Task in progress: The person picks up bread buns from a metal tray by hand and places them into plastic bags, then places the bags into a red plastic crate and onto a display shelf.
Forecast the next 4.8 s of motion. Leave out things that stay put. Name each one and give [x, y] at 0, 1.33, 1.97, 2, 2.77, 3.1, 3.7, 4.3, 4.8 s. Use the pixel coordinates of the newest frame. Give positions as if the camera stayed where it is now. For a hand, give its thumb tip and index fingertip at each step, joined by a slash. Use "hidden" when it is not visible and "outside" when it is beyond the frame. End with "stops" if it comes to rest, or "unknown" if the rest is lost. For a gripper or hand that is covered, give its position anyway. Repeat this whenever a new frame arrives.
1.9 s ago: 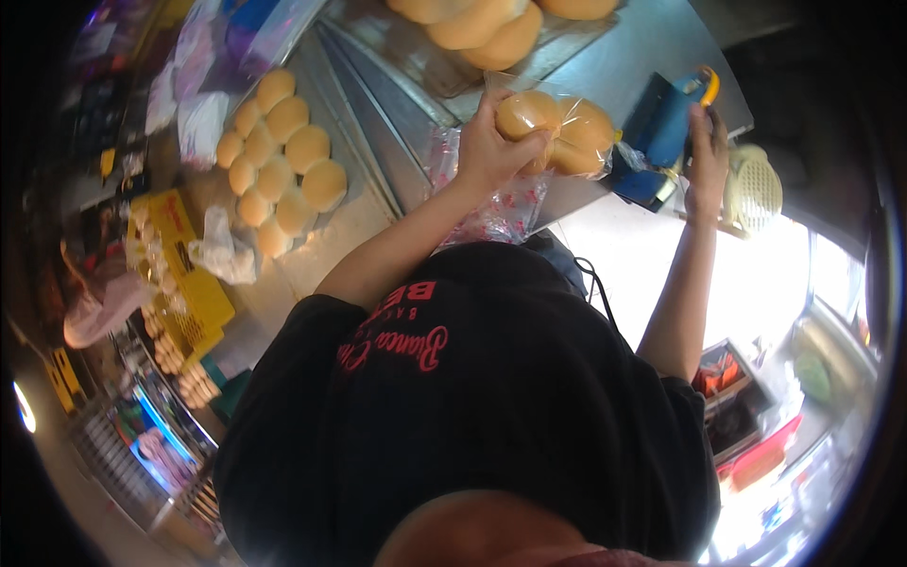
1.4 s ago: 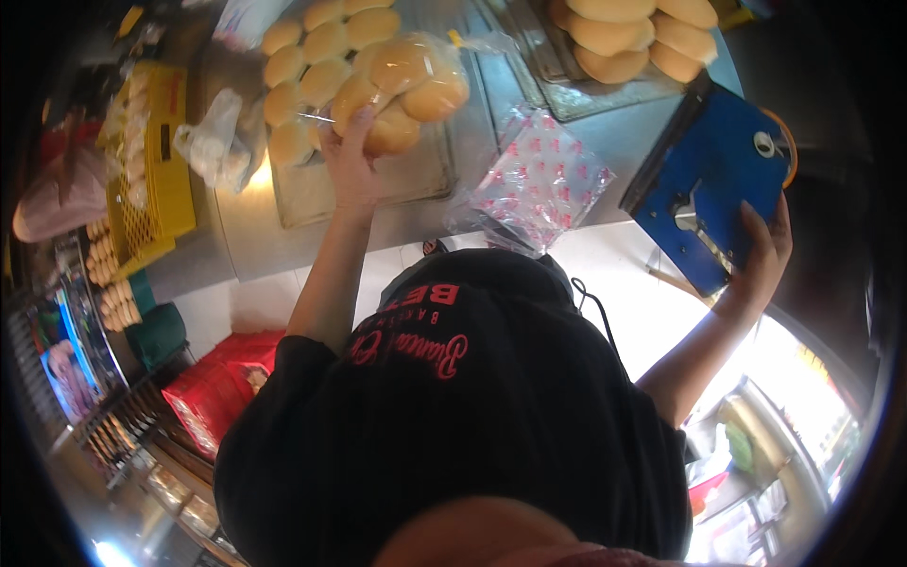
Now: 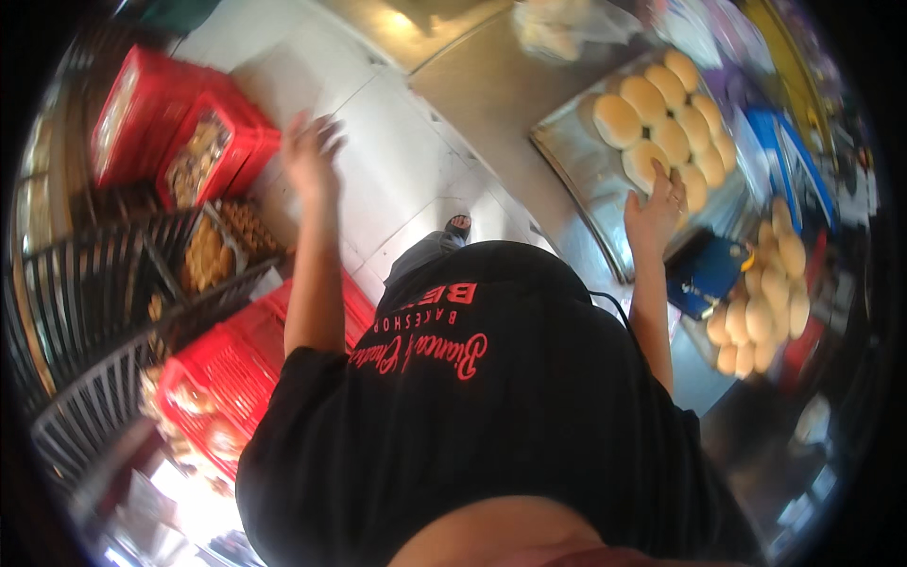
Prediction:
pack of plastic bags with red print: hidden [654, 335] [729, 361] [738, 347] [477, 74] [479, 64] [483, 81] [488, 58] [488, 58]
clear plastic bag: hidden hidden hidden hidden hidden hidden [456, 6] [606, 68] [733, 167]
left hand: [311, 136]/[307, 125] [656, 319]/[656, 326] [726, 356]/[737, 356] [730, 346]/[742, 344] [479, 108]/[482, 69] [492, 86]/[492, 46] outside [608, 13]/[612, 24] [738, 163]/[736, 159]
right hand: [633, 198]/[656, 164] [619, 335]/[619, 334] [769, 344]/[773, 339] [775, 331]/[779, 325] [511, 113]/[510, 58] [478, 108]/[486, 38] [496, 101]/[493, 65] [662, 86]/[658, 78] [759, 171]/[742, 172]

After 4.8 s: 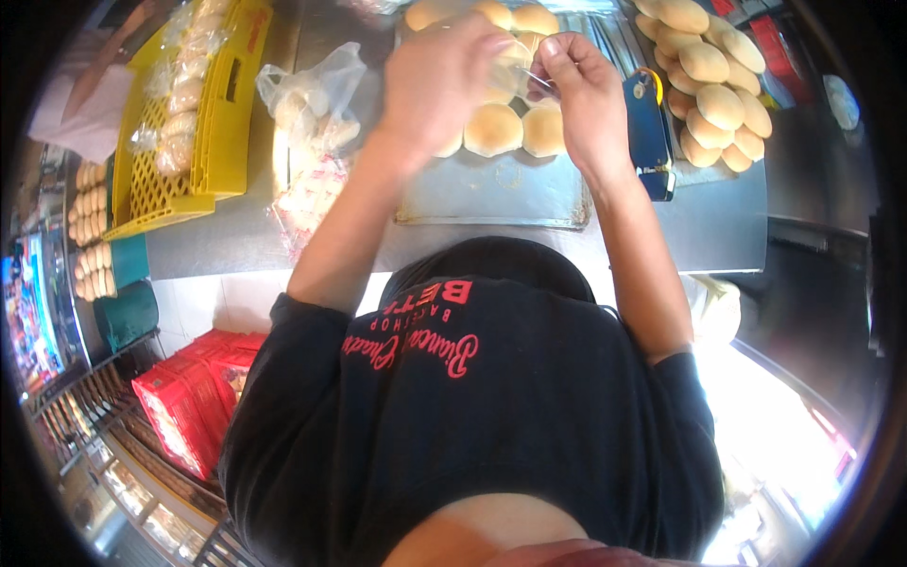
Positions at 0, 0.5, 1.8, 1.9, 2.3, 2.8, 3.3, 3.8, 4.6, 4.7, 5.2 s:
clear plastic bag: [519, 74] [574, 119] [533, 149] [519, 123] [625, 14] [572, 34] [584, 72] [551, 90] [543, 79] [534, 66] [537, 63]
pair of golden buns: [432, 20] [432, 20] [432, 20] [432, 20] [432, 20] [457, 28] [370, 42] [469, 82] [521, 65] [525, 61] [533, 64]
pair of golden buns: [445, 136] [445, 136] [445, 136] [445, 136] [445, 136] [445, 136] [445, 136] [445, 136] [445, 136] [445, 136] [437, 117]
left hand: [517, 66]/[513, 61] [582, 82]/[558, 89] [523, 94]/[522, 94] [509, 68]/[512, 67] [409, 24]/[408, 29] [472, 29]/[440, 20] [341, 35]/[358, 33] [513, 114]/[519, 79] [514, 116]/[530, 99] [515, 112]/[528, 100] [437, 94]/[425, 97]
right hand: [542, 41]/[533, 62] [613, 41]/[596, 93] [549, 196]/[541, 197] [561, 154]/[554, 157] [543, 32]/[556, 18] [597, 48]/[571, 52] [635, 101]/[621, 68] [535, 117]/[520, 64] [524, 96]/[479, 47] [539, 86]/[505, 44] [572, 82]/[552, 60]

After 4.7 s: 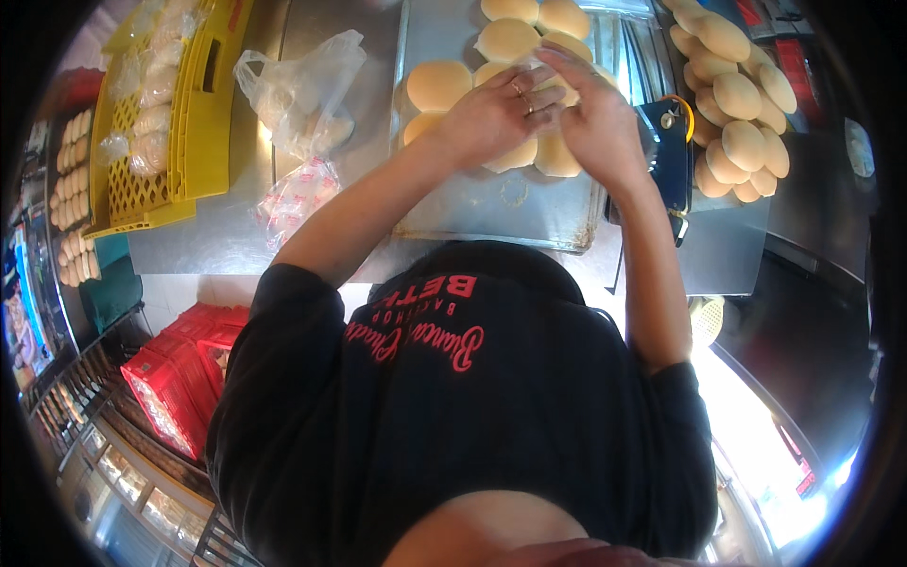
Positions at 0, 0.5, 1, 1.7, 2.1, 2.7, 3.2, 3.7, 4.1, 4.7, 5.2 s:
clear plastic bag: [567, 85] [570, 81] [577, 88] [571, 104] [603, 146] [488, 209] [483, 202] [433, 207] [450, 185] [471, 187] [513, 220]
pair of golden buns: [560, 82] [567, 86] [577, 90] [601, 105] [610, 194] [536, 231] [495, 252] [488, 209] [485, 187] [507, 201] [514, 217]
pair of golden buns: [434, 106] [442, 112] [445, 96] [514, 129] [584, 174] [499, 212] [451, 235] [436, 216] [428, 206] [447, 192] [462, 204]
left hand: [534, 129]/[550, 118] [446, 91]/[431, 89] [464, 111]/[438, 69] [490, 111]/[503, 76] [584, 133]/[588, 107] [478, 218]/[475, 204] [431, 189]/[423, 174] [440, 216]/[450, 173] [419, 212]/[419, 159] [423, 211]/[443, 178] [501, 234]/[541, 206]
right hand: [570, 113]/[539, 59] [606, 111]/[587, 80] [604, 121]/[595, 67] [542, 163]/[521, 92] [635, 151]/[632, 62] [527, 195]/[488, 147] [540, 163]/[538, 149] [422, 186]/[409, 174] [516, 159]/[519, 139] [541, 148]/[531, 148] [488, 237]/[508, 152]

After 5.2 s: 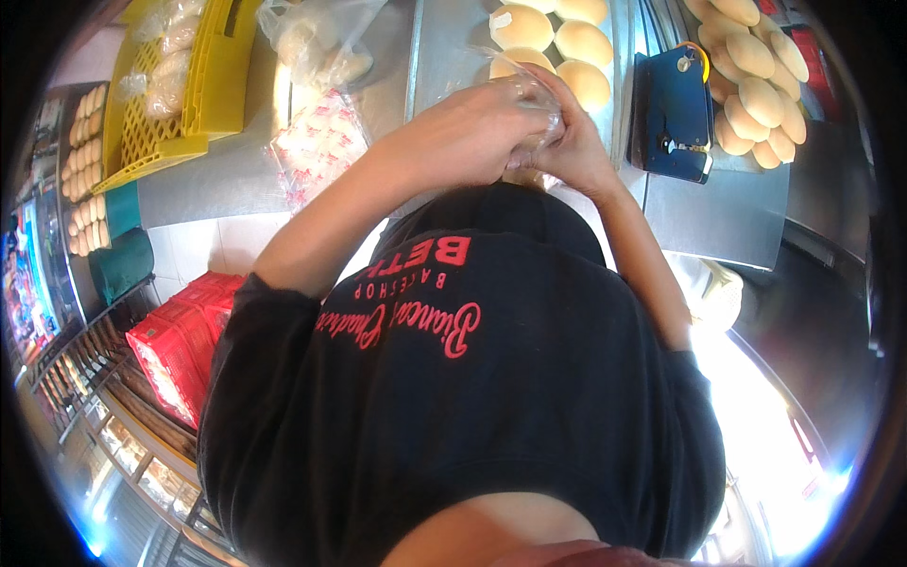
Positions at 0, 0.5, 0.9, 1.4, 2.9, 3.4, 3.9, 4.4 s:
clear plastic bag: [533, 135] [583, 141] [557, 102] [488, 93] [607, 117] [638, 123] [637, 133] [634, 110]
pair of golden buns: [533, 127] [543, 133] [553, 140] hidden [641, 118] [675, 155] [670, 155] [661, 130]
pair of golden buns: [479, 114] [499, 115] [519, 117] hidden [571, 119] [599, 94] [607, 114] [605, 88]
left hand: [521, 147]/[561, 116] [554, 121]/[547, 97] [540, 93]/[536, 70] [635, 113]/[640, 108] [581, 158]/[626, 88] [610, 185]/[636, 90] [602, 199]/[618, 90] [623, 129]/[620, 85]
right hand: [507, 156]/[526, 73] [635, 83]/[585, 83] [660, 66]/[596, 63] [534, 111]/[548, 65] [690, 100]/[660, 82] [718, 134]/[672, 99] [705, 140]/[684, 129] [709, 125]/[699, 128]

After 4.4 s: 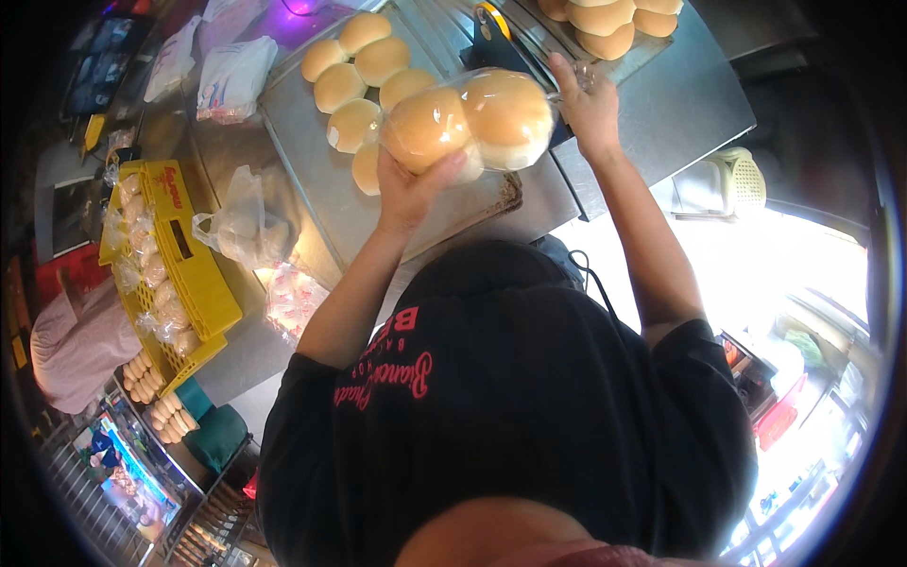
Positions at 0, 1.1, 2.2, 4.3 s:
clear plastic bag: [468, 125] [270, 394] hidden hidden
pair of golden buns: [506, 119] [257, 381] hidden hidden
pair of golden buns: [428, 132] [290, 412] hidden hidden
left hand: [458, 161]/[431, 123] [291, 417]/[288, 419] [297, 307]/[292, 304] [284, 211]/[283, 197]
right hand: [552, 64]/[555, 71] [321, 84]/[320, 76] [423, 62]/[423, 60] [318, 206]/[309, 171]

